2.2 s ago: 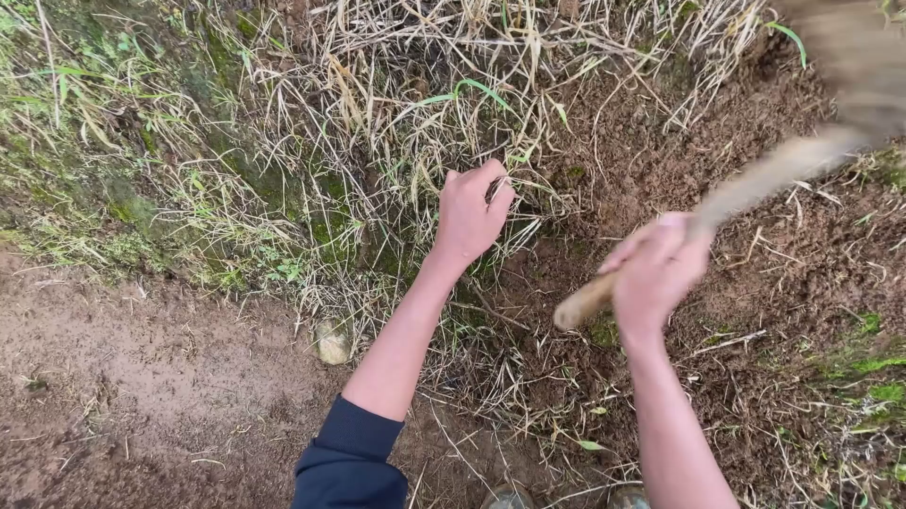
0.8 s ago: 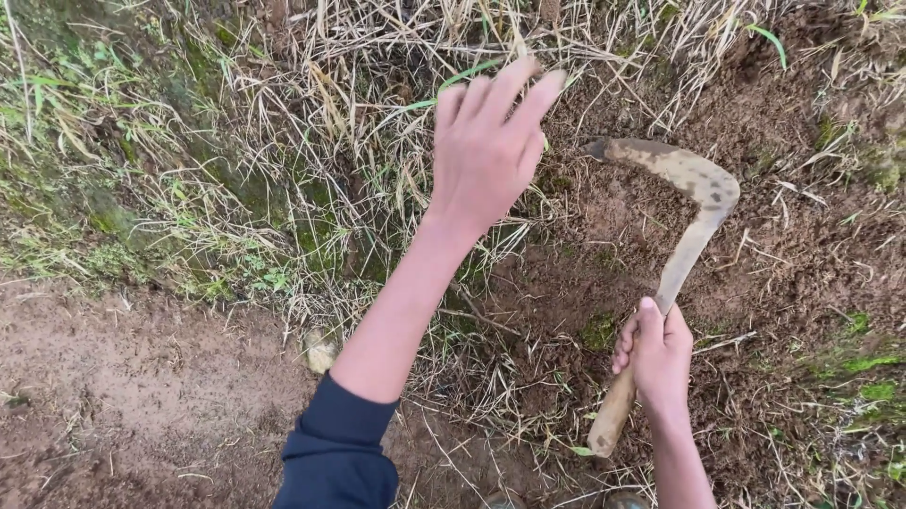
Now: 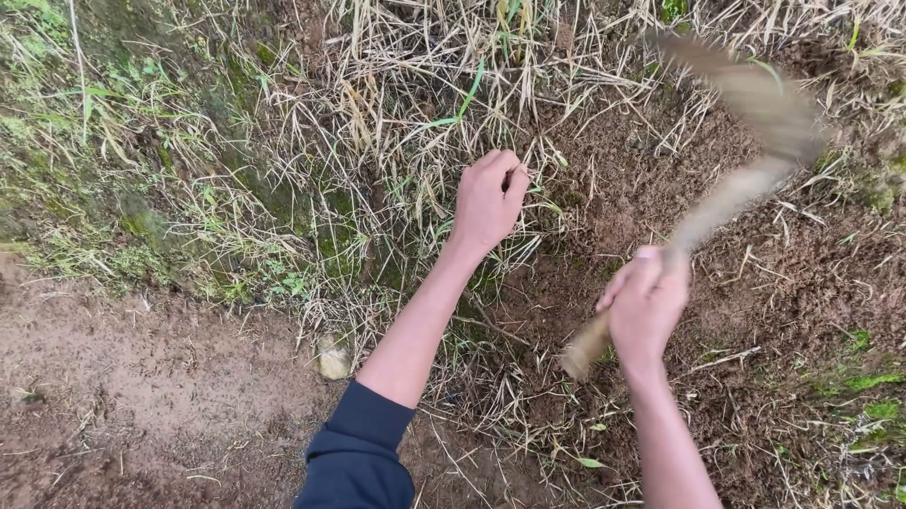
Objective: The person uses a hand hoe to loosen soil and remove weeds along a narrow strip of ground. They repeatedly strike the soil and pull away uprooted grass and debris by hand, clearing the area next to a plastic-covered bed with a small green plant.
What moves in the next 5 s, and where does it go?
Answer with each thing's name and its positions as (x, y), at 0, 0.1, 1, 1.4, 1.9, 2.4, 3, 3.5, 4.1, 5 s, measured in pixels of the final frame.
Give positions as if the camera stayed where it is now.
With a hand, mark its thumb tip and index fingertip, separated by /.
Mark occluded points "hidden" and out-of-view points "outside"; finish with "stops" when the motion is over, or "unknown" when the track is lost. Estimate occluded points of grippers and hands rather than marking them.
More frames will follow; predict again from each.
sickle with wooden handle: (708, 216) (641, 217) (634, 249) (637, 259) (722, 276) (620, 277) (664, 259) (567, 322) (677, 266) (618, 259)
left hand: (523, 175)/(517, 191) (525, 177)/(516, 192) (535, 166)/(519, 184) (531, 162)/(527, 181) (516, 180)/(513, 202) (509, 196)/(510, 222) (506, 208)/(506, 235) (474, 263)/(466, 287) (525, 175)/(497, 169) (502, 178)/(504, 192)
right hand: (648, 257)/(637, 242) (624, 269)/(612, 272) (611, 292)/(600, 303) (610, 308)/(601, 320) (657, 304)/(638, 319) (593, 323)/(580, 333) (617, 298)/(605, 308) (556, 369)/(541, 354) (628, 308)/(614, 315) (586, 307)/(577, 288)

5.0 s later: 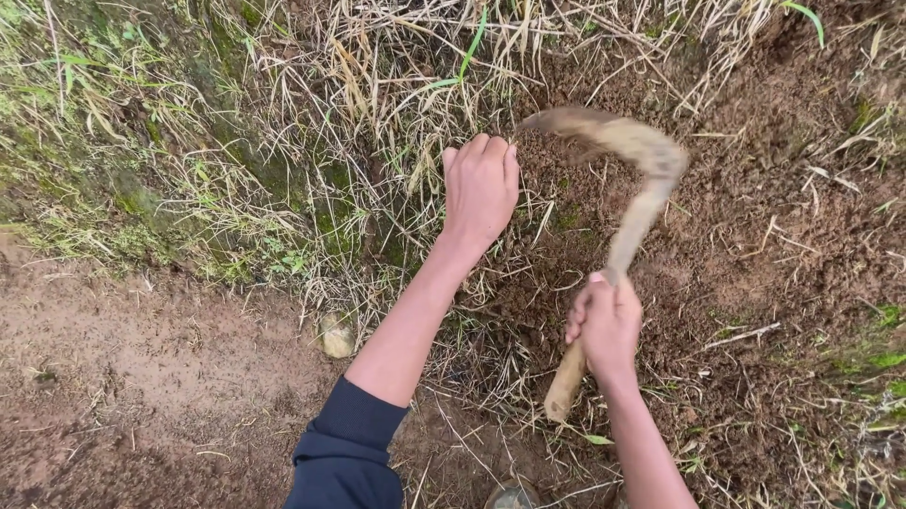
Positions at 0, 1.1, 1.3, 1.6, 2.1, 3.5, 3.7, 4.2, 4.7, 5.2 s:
sickle with wooden handle: (631, 235) (637, 283) (622, 269) (634, 289) (749, 298) (675, 233) (648, 243) (621, 258) (673, 247) (689, 256)
left hand: (509, 150)/(511, 165) (491, 231)/(487, 237) (492, 227)/(484, 234) (482, 217)/(475, 219) (560, 235)/(540, 228) (515, 256)/(494, 247) (504, 252)/(503, 245) (506, 263)/(512, 270) (508, 254)/(511, 261) (496, 266)/(504, 283)
right hand: (597, 285)/(587, 265) (605, 321)/(589, 339) (597, 305)/(586, 325) (606, 327)/(588, 344) (680, 316)/(662, 330) (644, 279)/(641, 294) (647, 288)/(650, 308) (615, 300)/(611, 317) (644, 292)/(628, 309) (647, 301)/(630, 310)

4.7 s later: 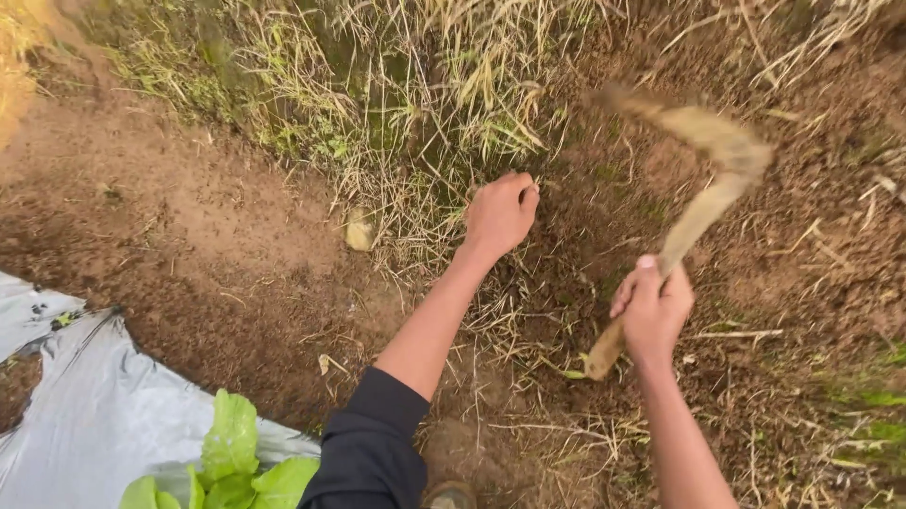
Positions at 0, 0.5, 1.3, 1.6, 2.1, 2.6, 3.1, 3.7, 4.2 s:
sickle with wooden handle: (694, 223) (705, 235) (615, 272) (658, 234) (621, 277) (629, 322) (628, 345) (651, 347) (787, 185)
left hand: (533, 191)/(534, 200) (518, 199)/(520, 217) (503, 227)/(501, 233) (499, 236)/(496, 236) (495, 252)/(479, 223) (486, 263)/(471, 233) (495, 264)/(481, 238) (505, 262)/(491, 232) (506, 265)/(493, 229)
right hand: (650, 260)/(629, 271) (650, 269)/(629, 273) (596, 306)/(585, 321) (617, 276)/(601, 277) (609, 311)/(598, 328) (627, 359)/(617, 365) (636, 390)/(631, 407) (658, 405)/(650, 408) (741, 228)/(723, 239)

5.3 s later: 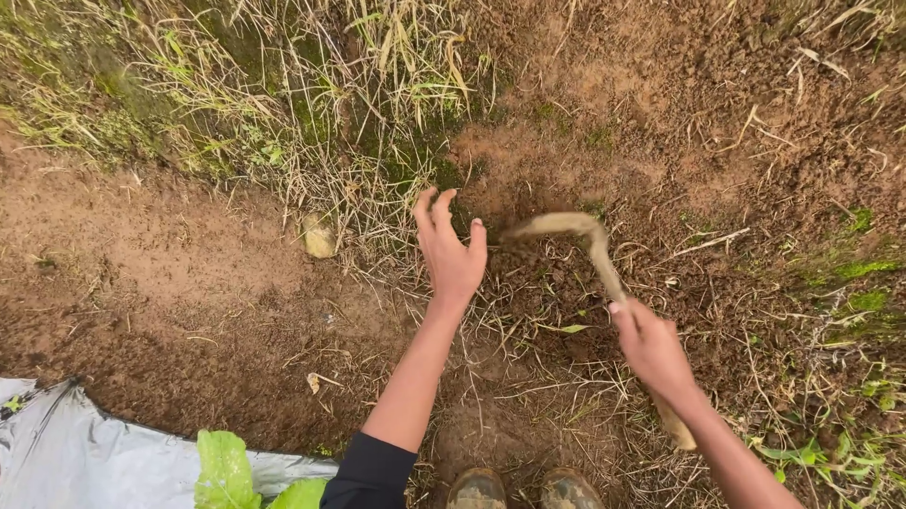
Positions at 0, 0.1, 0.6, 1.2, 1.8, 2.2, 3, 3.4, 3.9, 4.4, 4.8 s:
sickle with wooden handle: (606, 271) (642, 245) (596, 103) (578, 105) (638, 119) (613, 119) (590, 143) (590, 155) (602, 169) (616, 219) (599, 81)
left hand: (473, 218)/(456, 189) (479, 212)/(464, 183) (471, 119)/(440, 96) (457, 78)/(466, 95) (459, 89)/(468, 110) (449, 99)/(453, 124) (448, 107)/(453, 134) (438, 115)/(443, 141) (431, 121)/(436, 146) (426, 129)/(433, 152) (436, 136)/(440, 155)
right hand: (618, 314)/(609, 328) (640, 283)/(624, 295) (581, 151)/(564, 175) (570, 151)/(558, 176) (612, 167)/(590, 183) (594, 171)/(573, 182) (574, 186)/(562, 210) (573, 201)/(560, 223) (589, 212)/(574, 230) (609, 257)/(598, 281) (580, 136)/(564, 149)

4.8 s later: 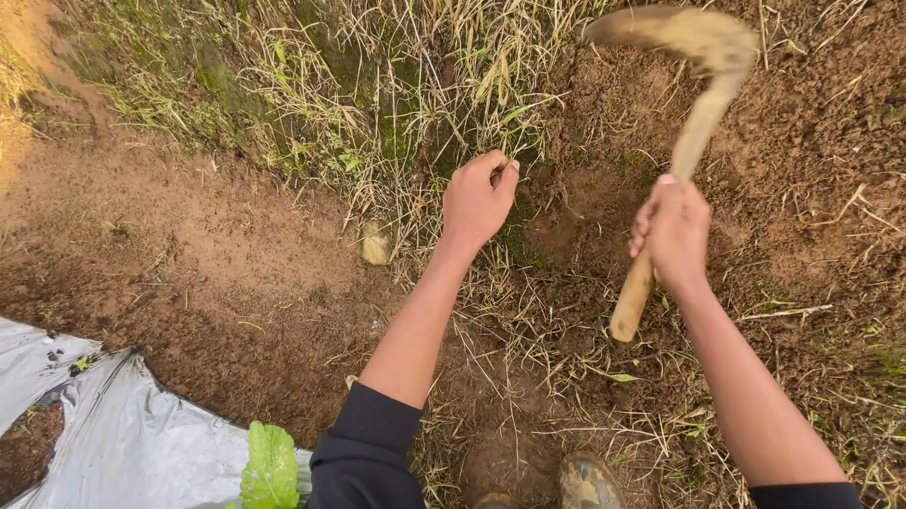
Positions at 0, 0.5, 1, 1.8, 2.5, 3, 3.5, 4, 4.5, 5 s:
sickle with wooden handle: (694, 139) (706, 204) (646, 186) (700, 204) (668, 250) (604, 260) (611, 256) (609, 258) (620, 280) (634, 291)
left hand: (515, 169)/(514, 187) (509, 168)/(508, 181) (500, 174)/(497, 185) (495, 179)/(492, 191) (488, 176)/(482, 203) (502, 224)/(485, 230) (486, 240)/(486, 231) (486, 245)/(486, 249) (476, 261)/(474, 273) (476, 269)/(472, 277)
right hand: (662, 189)/(645, 200) (673, 243)/(651, 257) (622, 224)/(605, 241) (660, 240)/(640, 253) (651, 290)/(634, 307) (599, 293)/(587, 308) (610, 292)/(598, 305) (605, 296)/(595, 305) (618, 319)/(605, 331) (635, 329)/(625, 344)

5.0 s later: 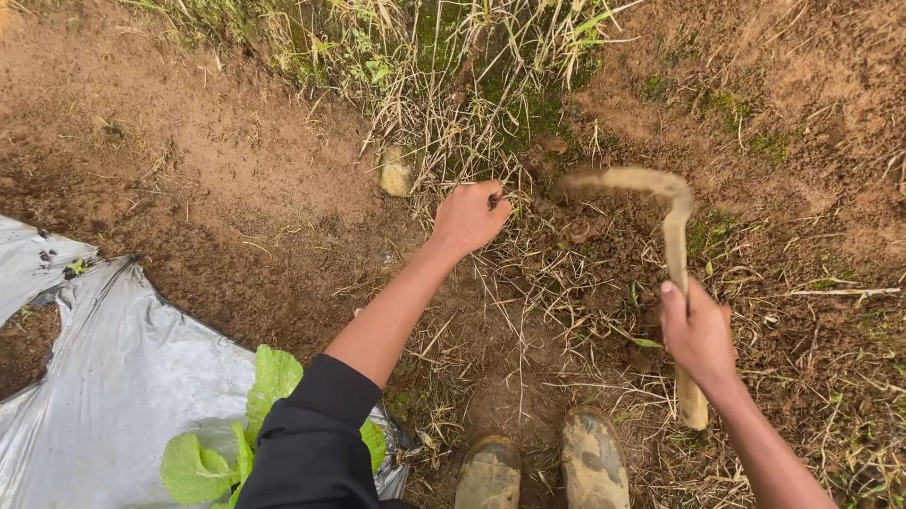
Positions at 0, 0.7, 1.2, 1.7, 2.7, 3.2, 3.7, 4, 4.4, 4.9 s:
sickle with wooden handle: (677, 252) (686, 280) (620, 278) (689, 277) (692, 292) (769, 216) (706, 195) (710, 235) (697, 190) (680, 205)
left hand: (506, 211)/(501, 219) (507, 230)/(520, 206) (510, 255)/(522, 241) (526, 255)/(517, 251) (517, 262)/(507, 220) (545, 256)/(542, 211) (558, 233)/(563, 181) (567, 231)/(569, 176) (554, 214)/(546, 176) (493, 185)/(480, 169)
right hand: (671, 292)/(656, 306) (702, 326)/(694, 338) (623, 319)/(627, 317) (690, 311)/(683, 332) (692, 333)/(693, 313) (731, 262)/(715, 282) (680, 235)/(662, 249) (691, 273)/(674, 287) (665, 232)/(646, 231) (659, 249)/(640, 262)

